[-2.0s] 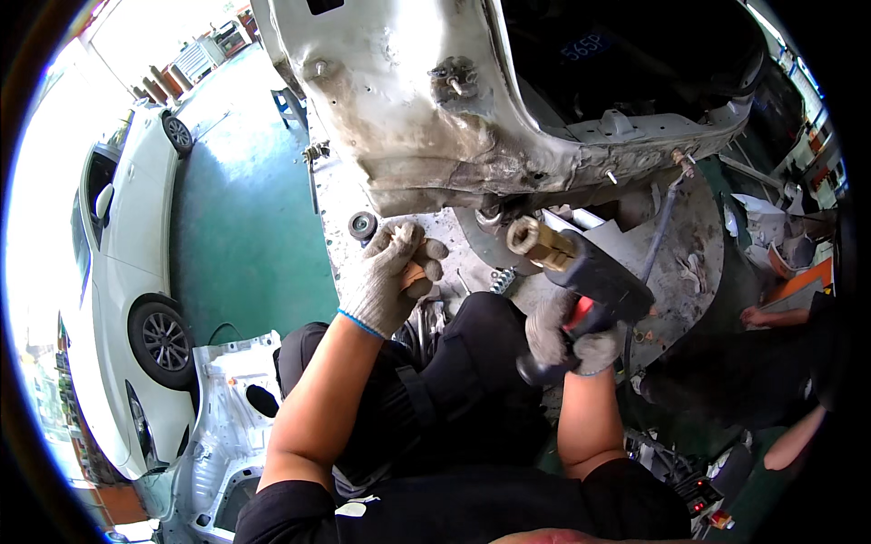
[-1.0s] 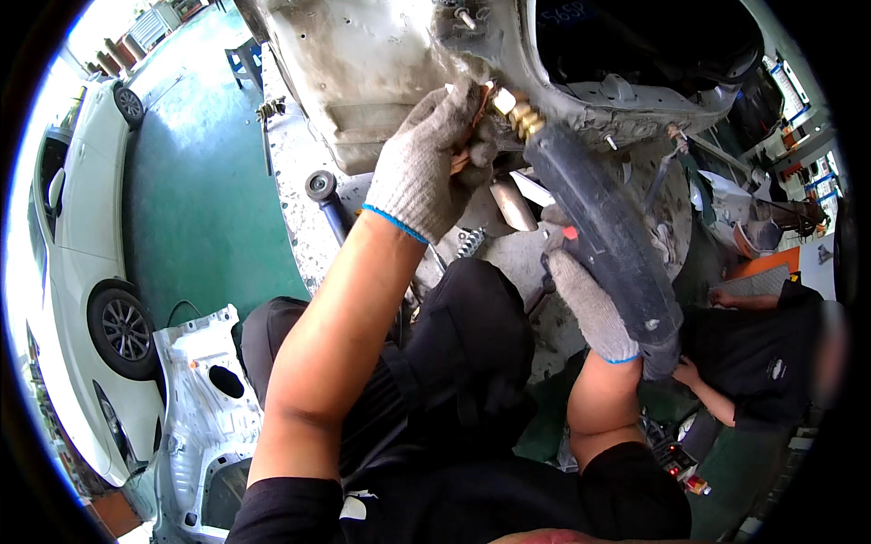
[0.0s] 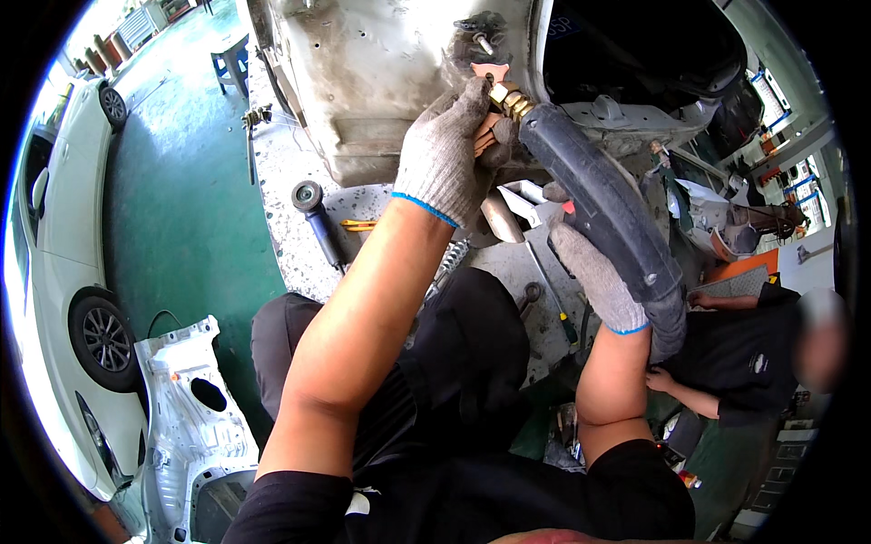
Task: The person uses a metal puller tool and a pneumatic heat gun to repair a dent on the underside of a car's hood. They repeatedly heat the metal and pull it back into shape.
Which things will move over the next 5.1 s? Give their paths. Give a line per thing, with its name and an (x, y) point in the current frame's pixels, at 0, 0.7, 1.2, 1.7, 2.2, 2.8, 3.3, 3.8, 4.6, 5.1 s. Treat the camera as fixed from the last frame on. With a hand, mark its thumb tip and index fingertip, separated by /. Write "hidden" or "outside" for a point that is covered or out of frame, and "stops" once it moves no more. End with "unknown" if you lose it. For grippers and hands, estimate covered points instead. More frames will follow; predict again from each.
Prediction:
black stud welding gun with brass tip: (599, 204) (625, 187) (614, 189) (615, 194) (606, 209) (606, 223) (614, 204) (645, 213) (666, 216) (668, 226)
bunch of copper pull tabs: (485, 139) (520, 133) (511, 136) (512, 135) (501, 144) (471, 158) (504, 145) (528, 145) stops
triangular copper pull tab: (490, 73) (512, 57) (508, 56) (508, 58) stops
triangular copper pull tab: hidden hidden hidden hidden hidden (495, 101) (501, 66) (504, 65) (497, 61) (493, 62)
left hand: (474, 82)/(488, 82) (503, 76)/(527, 77) (495, 76)/(524, 77) (497, 81)/(519, 79) (495, 104)/(513, 96) (467, 89)/(485, 99) (490, 90)/(514, 86) (503, 93)/(520, 83) (505, 92)/(522, 79) (509, 87)/(523, 78)
right hand: (557, 226)/(585, 165) (579, 224)/(611, 162) (569, 236)/(599, 176) (589, 232)/(606, 176) (553, 235)/(575, 189) (594, 258)/(588, 209) (598, 244)/(602, 189) (748, 265)/(683, 208) (722, 263)/(679, 209) (711, 264)/(679, 213)

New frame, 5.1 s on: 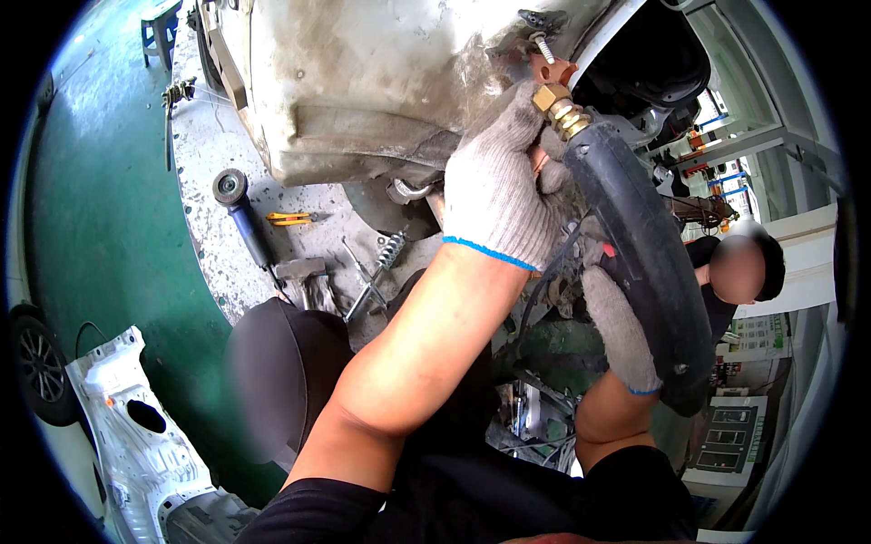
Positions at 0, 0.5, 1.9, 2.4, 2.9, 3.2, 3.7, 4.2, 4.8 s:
black stud welding gun with brass tip: (645, 248) (636, 251) (588, 273) (588, 267) (608, 252) (575, 268) (597, 255) (609, 255) (624, 240)
bunch of copper pull tabs: (539, 160) (535, 164) (458, 159) (481, 177) (479, 173) (484, 154) (482, 161) (480, 168) (505, 163)
triangular copper pull tab: hidden hidden hidden hidden hidden hidden (509, 126) (504, 91) (530, 76)
left hand: (528, 93)/(543, 86) (518, 102)/(534, 88) (454, 135)/(442, 80) (486, 123)/(492, 109) (471, 111)/(491, 103) (474, 111)/(471, 83) (478, 108)/(487, 115) (472, 106)/(490, 98) (501, 104)/(528, 100)
right hand: (684, 287)/(656, 236) (671, 284)/(648, 235) (548, 303)/(574, 260) (541, 305)/(561, 265) (555, 292)/(579, 244) (534, 304)/(550, 255) (548, 290)/(569, 244) (560, 290)/(583, 240) (564, 273)/(610, 220)

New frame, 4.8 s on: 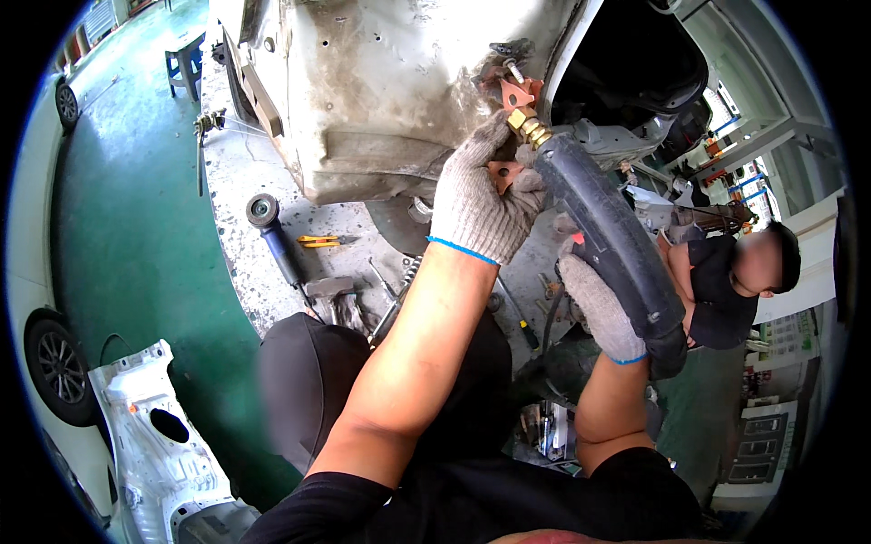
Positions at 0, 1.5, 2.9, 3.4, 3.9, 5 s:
black stud welding gun with brass tip: (615, 231) (621, 233) (588, 270) (590, 252) (602, 244) (604, 241)
triangular copper pull tab: hidden hidden (476, 139) (500, 126) (507, 104) (506, 99)
left hand: (495, 123)/(518, 117) (502, 125)/(515, 116) (464, 135)/(466, 119) (472, 128)/(493, 116) (482, 123)/(496, 106) (489, 119)/(493, 105)
right hand: (564, 268)/(599, 214) (645, 267)/(625, 228) (559, 301)/(575, 249) (556, 288)/(576, 229) (623, 247)/(587, 221) (584, 272)/(596, 222)

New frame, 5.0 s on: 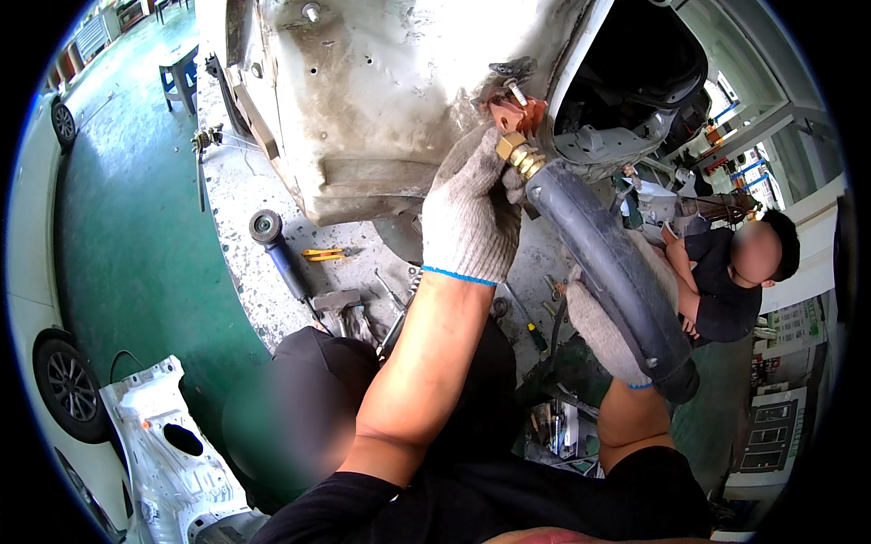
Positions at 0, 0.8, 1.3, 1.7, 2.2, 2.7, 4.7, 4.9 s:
black stud welding gun with brass tip: (610, 258) (608, 259) (610, 256) (612, 261) (610, 291) (542, 336) (512, 391) (517, 391)
left hand: (490, 137)/(493, 120) (489, 141)/(490, 123) (488, 146)/(488, 125) (491, 150)/(492, 127) (483, 174)/(493, 162) (433, 195)/(437, 183) (383, 322)/(383, 312) (355, 303)/(355, 289)
right hand: (590, 291)/(601, 238) (568, 292)/(586, 260) (580, 299)/(596, 254) (583, 301)/(598, 256) (621, 299)/(597, 275) (525, 349)/(524, 326) (486, 396)/(488, 397) (490, 397)/(493, 394)

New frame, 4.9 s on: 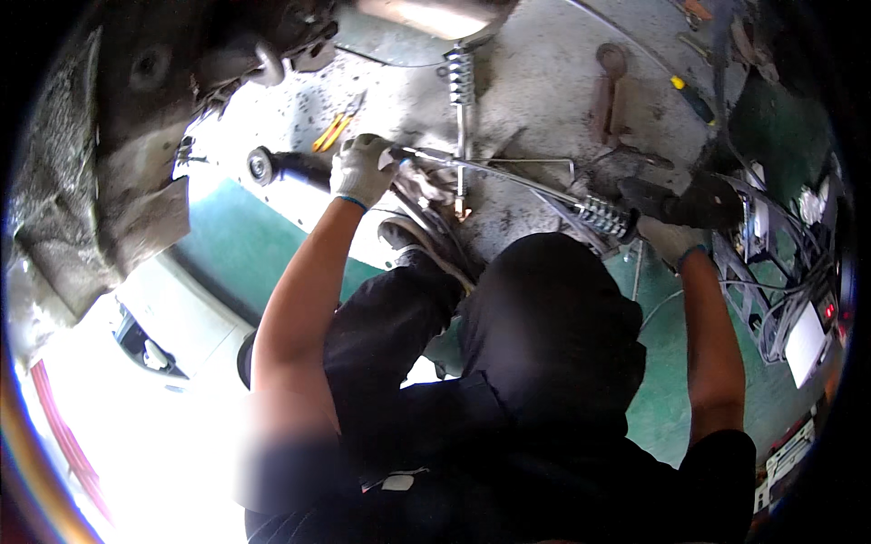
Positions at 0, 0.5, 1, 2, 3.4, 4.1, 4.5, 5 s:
black stud welding gun with brass tip: (680, 204) (674, 202) (682, 197) (678, 186) (732, 245) hidden hidden hidden
left hand: (396, 163)/(388, 145) (416, 201)/(408, 197) (387, 205)/(372, 212) (352, 239)/(346, 247) (31, 336)/(21, 292) unknown
right hand: (640, 223)/(648, 206) (649, 223)/(656, 214) (656, 220)/(661, 212) (664, 221)/(669, 219) (635, 292)/(649, 231) unknown

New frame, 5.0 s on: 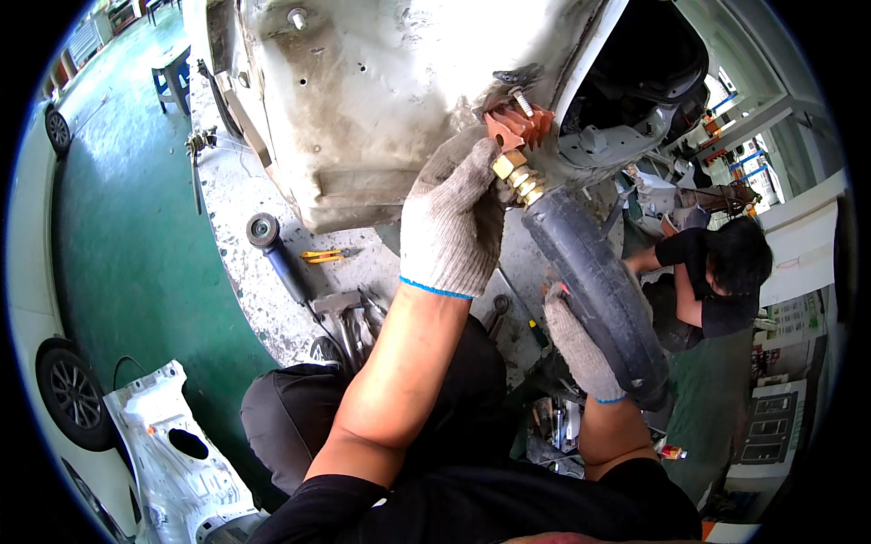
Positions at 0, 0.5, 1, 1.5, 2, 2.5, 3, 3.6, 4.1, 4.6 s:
black stud welding gun with brass tip: (596, 286) (594, 289) (598, 299) (598, 300) (589, 310) (527, 349) (490, 382) (579, 324) (602, 281) (594, 293)
triangular copper pull tab: (504, 136) (501, 137) (503, 140) (500, 141) (487, 134) (478, 118) (480, 122) (477, 130) (509, 136) (503, 138)
left hand: (482, 145)/(487, 125) (481, 147)/(484, 127) (482, 150)/(488, 128) (477, 147)/(483, 122) (476, 159)/(479, 137) (480, 140)/(460, 118) (484, 139)/(464, 115) (464, 150)/(477, 134) (485, 142)/(498, 132) (480, 138)/(493, 133)
right hand: (604, 295)/(580, 265) (619, 291)/(582, 269) (630, 289)/(596, 262) (627, 292)/(596, 260) (595, 316)/(579, 286) (514, 360)/(520, 345) (458, 383)/(460, 383) (545, 336)/(553, 312) (570, 296)/(588, 263) (580, 298)/(573, 267)

